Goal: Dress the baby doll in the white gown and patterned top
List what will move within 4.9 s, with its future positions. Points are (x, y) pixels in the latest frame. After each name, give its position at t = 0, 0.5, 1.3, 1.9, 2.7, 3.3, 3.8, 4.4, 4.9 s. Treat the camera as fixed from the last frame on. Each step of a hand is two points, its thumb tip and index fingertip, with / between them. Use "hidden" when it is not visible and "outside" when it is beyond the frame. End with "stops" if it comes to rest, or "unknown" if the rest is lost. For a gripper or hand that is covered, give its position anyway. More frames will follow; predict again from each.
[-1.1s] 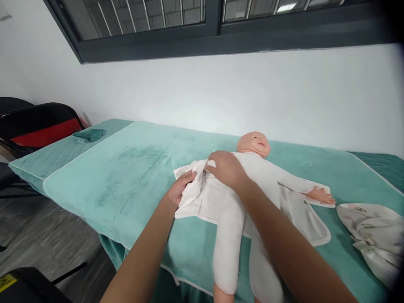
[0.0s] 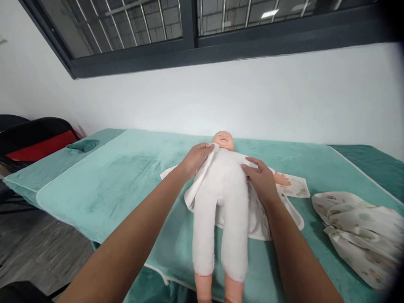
baby doll with white cloth body: (222, 182) (225, 189) (224, 188) (224, 188) (224, 188) (223, 189) (219, 187) (214, 185) (218, 187)
white patterned long-sleeved baby top: (221, 185) (222, 185) (219, 186) (218, 185) (221, 186) (223, 188) (231, 187) (239, 181) (220, 178)
left hand: (218, 147)/(209, 156) (221, 177)/(223, 183) (164, 169)/(165, 161) (151, 176)/(152, 165) (193, 206)/(192, 203) (239, 171)/(241, 164) (255, 170)/(259, 169) (257, 167)/(256, 156) (219, 147)/(222, 148)
right hand: (242, 165)/(245, 160) (242, 167)/(244, 162) (245, 167)/(244, 163) (280, 166)/(276, 165) unknown

